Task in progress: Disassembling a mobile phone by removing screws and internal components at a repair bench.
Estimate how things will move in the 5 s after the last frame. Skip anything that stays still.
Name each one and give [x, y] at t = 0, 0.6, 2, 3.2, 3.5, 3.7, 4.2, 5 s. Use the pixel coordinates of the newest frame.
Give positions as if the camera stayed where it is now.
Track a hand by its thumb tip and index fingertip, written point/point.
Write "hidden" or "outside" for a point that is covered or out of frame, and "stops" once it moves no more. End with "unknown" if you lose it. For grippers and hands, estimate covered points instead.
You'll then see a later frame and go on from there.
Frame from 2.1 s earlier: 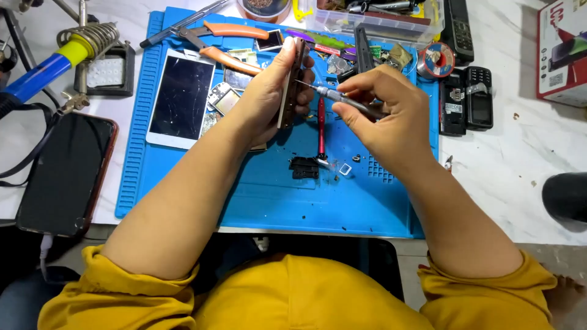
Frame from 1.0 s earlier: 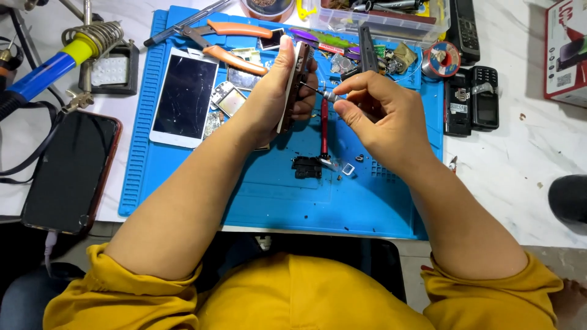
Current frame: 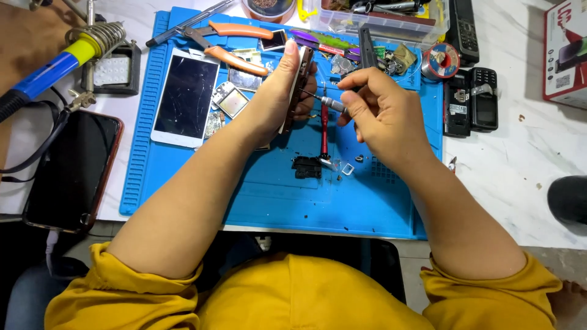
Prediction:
brown mobile phone with open back: [296, 89] [296, 87] [296, 78] [313, 67] [307, 69] [309, 70] [303, 70] [294, 75]
gray precision screwdriver: [341, 107] [347, 107] [348, 99] [340, 95] [346, 94] [345, 94] [343, 88] [345, 89]
left hand: [292, 42]/[315, 77] [289, 40]/[312, 76] [273, 36]/[323, 43] [303, 65]/[331, 47] [296, 62]/[327, 46] [298, 63]/[327, 48] [289, 57]/[319, 37] [273, 47]/[309, 32]
right hand: [346, 95]/[340, 89] [335, 113]/[339, 93] [347, 103]/[341, 90] [346, 87]/[338, 119] [337, 95]/[351, 101] [354, 87]/[350, 96] [353, 85]/[360, 66] [352, 84]/[352, 77]

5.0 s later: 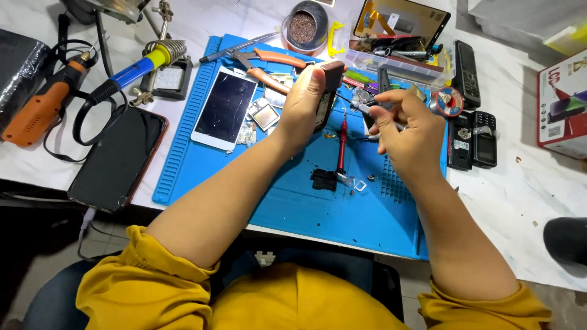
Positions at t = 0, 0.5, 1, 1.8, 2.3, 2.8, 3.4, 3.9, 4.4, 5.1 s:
brown mobile phone with open back: [327, 95] [351, 105] [359, 121] [358, 123] [354, 116] [354, 114] [355, 115] [353, 115] [353, 115] [354, 122]
gray precision screwdriver: [369, 111] [408, 106] [410, 98] [406, 104] [418, 97] [419, 101] [416, 101] [408, 105] [407, 104] [403, 107]
left hand: [317, 71]/[342, 64] [334, 78]/[358, 75] [347, 93]/[364, 86] [351, 125]/[365, 87] [351, 124]/[357, 79] [344, 127]/[358, 76] [340, 128]/[359, 79] [341, 127]/[357, 80] [340, 127]/[357, 80] [344, 130]/[360, 86]
right hand: [375, 108]/[376, 102] [393, 100]/[463, 77] [388, 101]/[442, 81] [392, 104]/[439, 86] [405, 103]/[464, 78] [405, 103]/[457, 87] [400, 105]/[452, 89] [394, 108]/[441, 94] [394, 108]/[438, 94] [384, 111]/[424, 91]

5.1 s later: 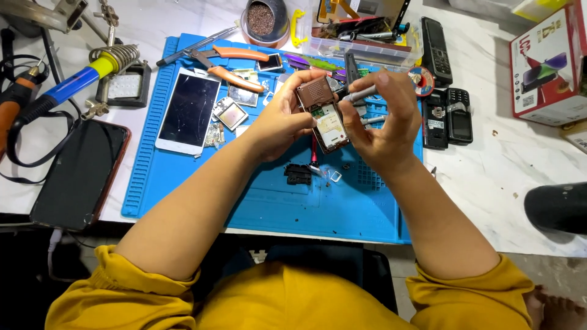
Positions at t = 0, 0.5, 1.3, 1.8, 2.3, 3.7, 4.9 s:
brown mobile phone with open back: [323, 114] [324, 116] [323, 116] [322, 115] [321, 113] [316, 121] [309, 106]
gray precision screwdriver: [361, 94] [363, 92] [362, 94] [368, 88] [373, 85] [396, 78] [364, 104]
left hand: [313, 123]/[324, 76] [316, 126]/[328, 75] [314, 128]/[326, 79] [313, 125]/[328, 79] [316, 120]/[325, 76] [332, 145]/[327, 111] [286, 70]/[320, 71]
right hand: [344, 101]/[377, 76] [353, 96]/[386, 68] [343, 101]/[380, 72] [357, 92]/[391, 68] [357, 92]/[401, 65] [381, 81]/[438, 59] [352, 107]/[398, 105]

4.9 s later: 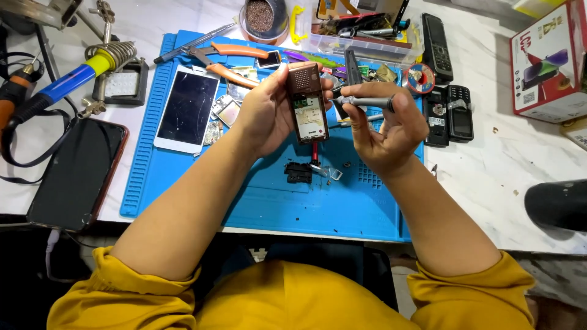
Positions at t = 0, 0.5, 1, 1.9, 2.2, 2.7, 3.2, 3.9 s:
gray precision screwdriver: [363, 101] [360, 108] [365, 106] [364, 112] [355, 109] [336, 111] [342, 112] [341, 111]
right hand: [350, 104]/[397, 101] [346, 113]/[393, 108] [353, 110]/[398, 101] [346, 119]/[397, 103] [337, 114]/[380, 93] [321, 115]/[340, 104] [330, 117]/[346, 98] [334, 115]/[346, 97]

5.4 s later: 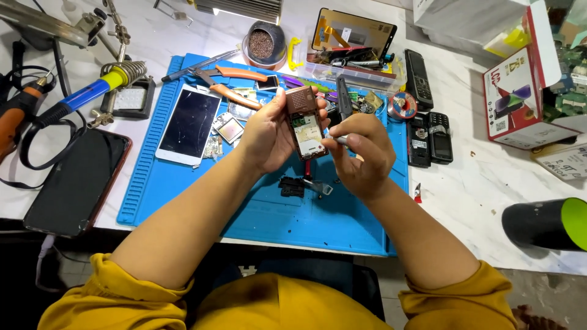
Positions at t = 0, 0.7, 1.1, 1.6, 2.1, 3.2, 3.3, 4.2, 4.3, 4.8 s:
brown mobile phone with open back: [306, 123] [297, 123] [301, 130] [296, 132] [297, 135] [302, 142] [301, 142] [291, 129] [291, 128] [284, 127]
gray precision screwdriver: [341, 139] [339, 130] [329, 140] [335, 126] [360, 192] [357, 148] [356, 149] [327, 150] [324, 152] [325, 143]
left hand: [282, 86]/[317, 86] [275, 87]/[312, 87] [284, 90]/[319, 96] [282, 91]/[316, 102] [291, 95]/[314, 111] [298, 99]/[329, 117] [298, 98]/[329, 116] [272, 86]/[304, 100] [268, 86]/[304, 94] [256, 87]/[293, 91]
right hand: [329, 139]/[347, 134] [328, 137]/[355, 117] [322, 146]/[342, 129] [329, 134]/[362, 101] [337, 188]/[356, 199] [345, 153]/[395, 149] [340, 156]/[397, 148] [315, 160]/[352, 139] [310, 159]/[348, 134] [307, 150]/[338, 131]

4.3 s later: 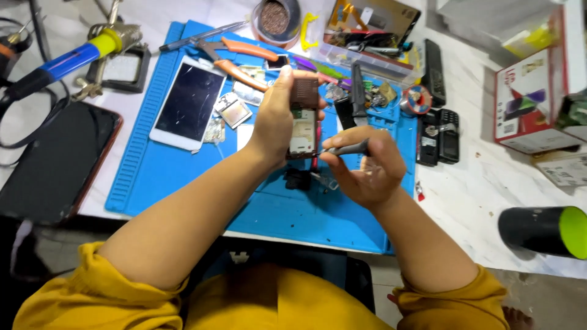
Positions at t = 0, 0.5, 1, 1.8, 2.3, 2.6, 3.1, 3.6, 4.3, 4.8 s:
brown mobile phone with open back: [305, 117] [295, 114] [295, 114] [298, 121] [292, 117] [289, 115] [275, 91] [307, 109] [280, 105] [282, 111]
gray precision screwdriver: [347, 149] [347, 139] [348, 134] [330, 156] [335, 145] [338, 139] [342, 129] [320, 137] [324, 144] [327, 149]
left hand: [283, 67]/[322, 79] [268, 67]/[308, 75] [269, 69]/[309, 78] [284, 80]/[318, 99] [274, 74]/[314, 87] [271, 71]/[309, 84] [248, 44]/[291, 48] [319, 103]/[325, 96] [280, 53]/[300, 80] [279, 61]/[296, 87]
right hand: [327, 155]/[379, 134] [325, 145]/[366, 128] [328, 144]/[357, 115] [330, 153]/[335, 144] [322, 153]/[319, 144] [310, 160]/[314, 149] [337, 134]/[346, 124] [328, 126]/[327, 153] [337, 135]/[326, 148] [337, 142]/[334, 159]

